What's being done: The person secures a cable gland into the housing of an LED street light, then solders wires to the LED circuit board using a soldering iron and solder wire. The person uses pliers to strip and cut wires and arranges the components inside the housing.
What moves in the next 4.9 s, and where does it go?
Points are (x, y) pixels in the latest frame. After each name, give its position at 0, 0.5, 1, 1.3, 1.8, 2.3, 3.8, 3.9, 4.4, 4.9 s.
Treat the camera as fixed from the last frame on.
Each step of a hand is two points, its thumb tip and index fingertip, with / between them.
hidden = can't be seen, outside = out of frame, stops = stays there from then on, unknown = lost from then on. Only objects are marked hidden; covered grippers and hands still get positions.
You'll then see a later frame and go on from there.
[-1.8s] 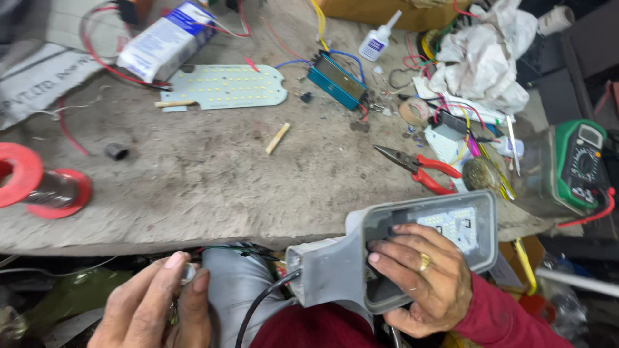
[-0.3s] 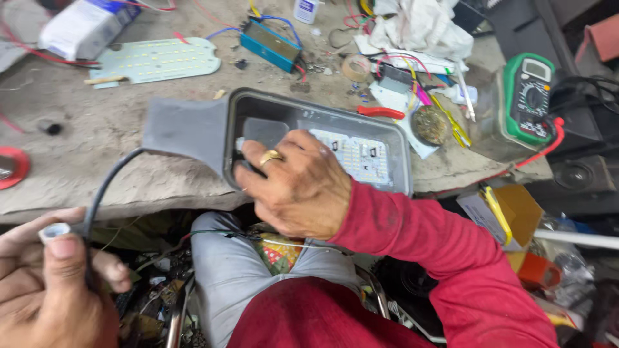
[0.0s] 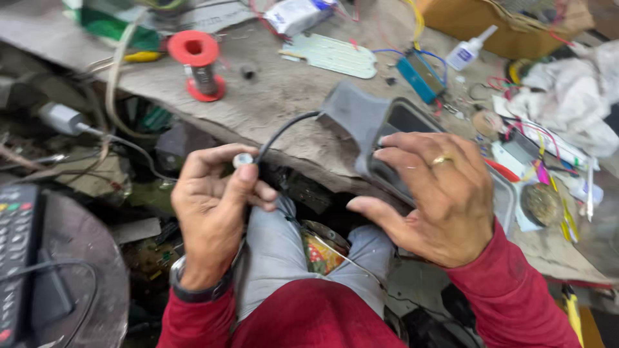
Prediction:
grey LED street light housing: (416, 155) (416, 155) (416, 155) (416, 155) (416, 155) (416, 155) (450, 166) (453, 169) (459, 172) (458, 188)
black power cable: (276, 132) (271, 175) (259, 167) (256, 167) (261, 156) (242, 149) hidden hidden (294, 126) (299, 138)
white cable gland nut: (243, 160) (211, 180) (223, 205) (216, 196) (240, 176) hidden hidden hidden hidden hidden
grey threaded cable gland: (391, 140) (391, 140) (391, 140) (391, 140) (391, 140) (391, 140) (397, 149) (398, 151) (393, 149) (390, 157)
left hand: (246, 167)/(241, 154) (223, 192)/(208, 172) (232, 213)/(213, 194) (232, 203)/(206, 188) (251, 184)/(228, 171) (242, 152)/(228, 140) (331, 111)/(330, 112) (333, 111)/(335, 112) (345, 115)/(347, 110) (345, 134)/(351, 129)
right hand: (349, 198)/(371, 149) (274, 178)/(250, 159) (265, 175)/(262, 153) (260, 177)/(262, 158) (275, 155)/(252, 129) (277, 139)/(271, 123) (394, 202)/(397, 183) (391, 208)/(400, 185) (394, 169)/(403, 153) (389, 167)/(397, 161)

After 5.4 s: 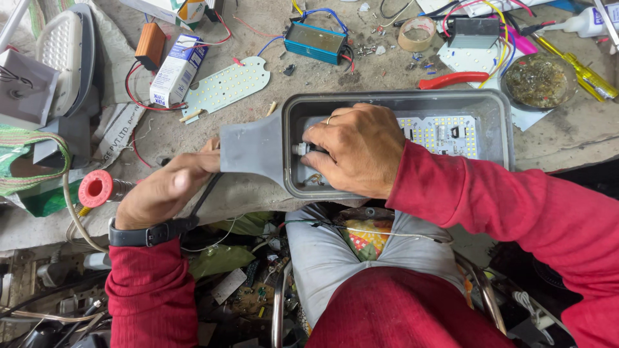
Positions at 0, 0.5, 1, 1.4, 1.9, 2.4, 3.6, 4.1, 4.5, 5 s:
left hand: (191, 181)/(224, 165) (231, 218)/(261, 171) (243, 211)/(262, 175) (245, 209)/(265, 158) (246, 201)/(258, 177) (249, 215)/(270, 184) (246, 223)/(277, 173) (255, 225)/(277, 182) (254, 229)/(280, 184) (254, 231)/(282, 183)
right hand: (308, 162)/(314, 146) (308, 164)/(314, 149) (304, 163)/(306, 148) (307, 165)/(312, 151) (306, 165)/(308, 146) (310, 166)/(314, 153) (316, 169)/(319, 152) (313, 174)/(319, 148) (317, 169)/(317, 153) (316, 174)/(324, 153)

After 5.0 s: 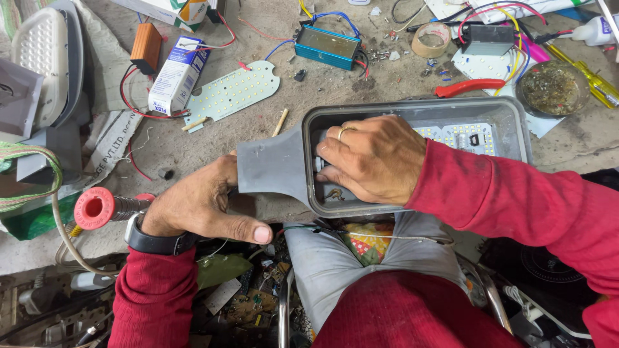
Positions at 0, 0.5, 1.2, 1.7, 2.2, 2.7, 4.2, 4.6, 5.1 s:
left hand: (267, 242)/(292, 191) (270, 234)/(294, 179) (261, 225)/(286, 176) (253, 176)/(269, 170) (255, 184)/(276, 177) (264, 189)/(288, 175) (261, 187)/(283, 180) (258, 188)/(280, 174) (259, 185)/(282, 171)

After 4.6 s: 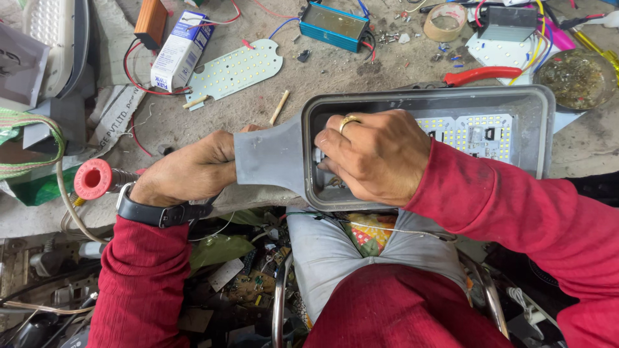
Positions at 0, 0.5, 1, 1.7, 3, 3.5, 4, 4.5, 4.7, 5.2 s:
grey LED street light housing: (402, 150) (400, 151) (400, 151) (402, 151) (393, 149) (390, 144) (390, 150) (385, 136) (387, 136) (373, 134)
grey threaded cable gland: (318, 156) (317, 156) (317, 156) hidden hidden hidden hidden (316, 144) (323, 140) hidden
left hand: (256, 173)/(280, 161) (258, 171)/(282, 158) (259, 170)/(281, 164) (260, 172)/(281, 163) (273, 194)/(289, 171) (278, 184)/(289, 167) (274, 173)/(276, 181) (260, 157)/(252, 165) (265, 157)/(251, 164) (271, 163)/(286, 171)
right hand: (326, 168)/(327, 146) (318, 164)/(334, 153) (322, 172)/(329, 149) (325, 163)/(326, 146) (325, 162)/(331, 152) (320, 156)/(330, 140) (326, 157)/(343, 153) (342, 137)/(332, 117) (345, 139)/(335, 124) (330, 152)/(326, 133)

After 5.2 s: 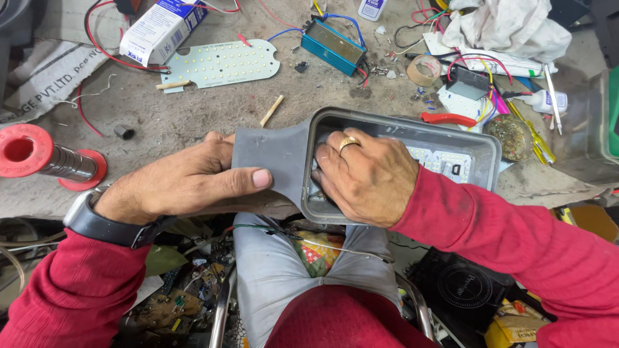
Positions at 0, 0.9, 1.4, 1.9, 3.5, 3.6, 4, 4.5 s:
grey LED street light housing: (379, 169) (373, 149) (349, 148) (352, 145) (310, 119) (309, 103) (283, 131) (283, 131)
black power cable: hidden hidden (186, 143) (193, 142) (53, 74) stops
left hand: (267, 179)/(271, 188) (264, 192)/(273, 156) (171, 156)/(180, 145) (176, 155)/(184, 140) unknown
right hand: (323, 177)/(326, 158) (315, 154)/(327, 145) (334, 201)/(330, 130) (341, 213)/(335, 127) (314, 180)/(330, 42) (305, 169)/(326, 36) (398, 157)/(439, 60) (389, 201)/(411, 151)

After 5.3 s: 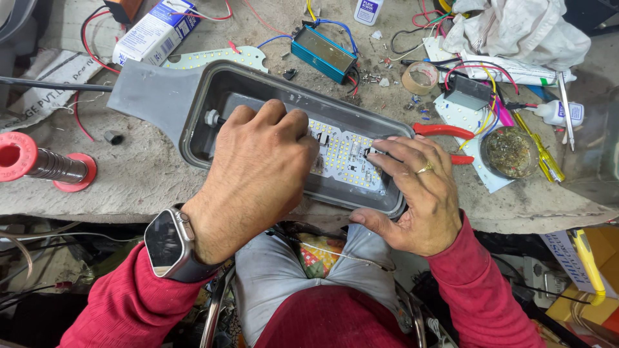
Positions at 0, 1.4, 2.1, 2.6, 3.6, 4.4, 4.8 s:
left hand: (295, 172)/(295, 160) (302, 158)/(302, 147) (306, 163)/(308, 144) (311, 160)/(310, 146) (289, 153)/(295, 141) (295, 149)/(302, 133) (295, 137)/(291, 118)
right hand: (351, 218)/(373, 156) (354, 220)/(383, 143) (358, 215)/(384, 141) (362, 211)/(382, 141) (356, 216)/(381, 140) stops

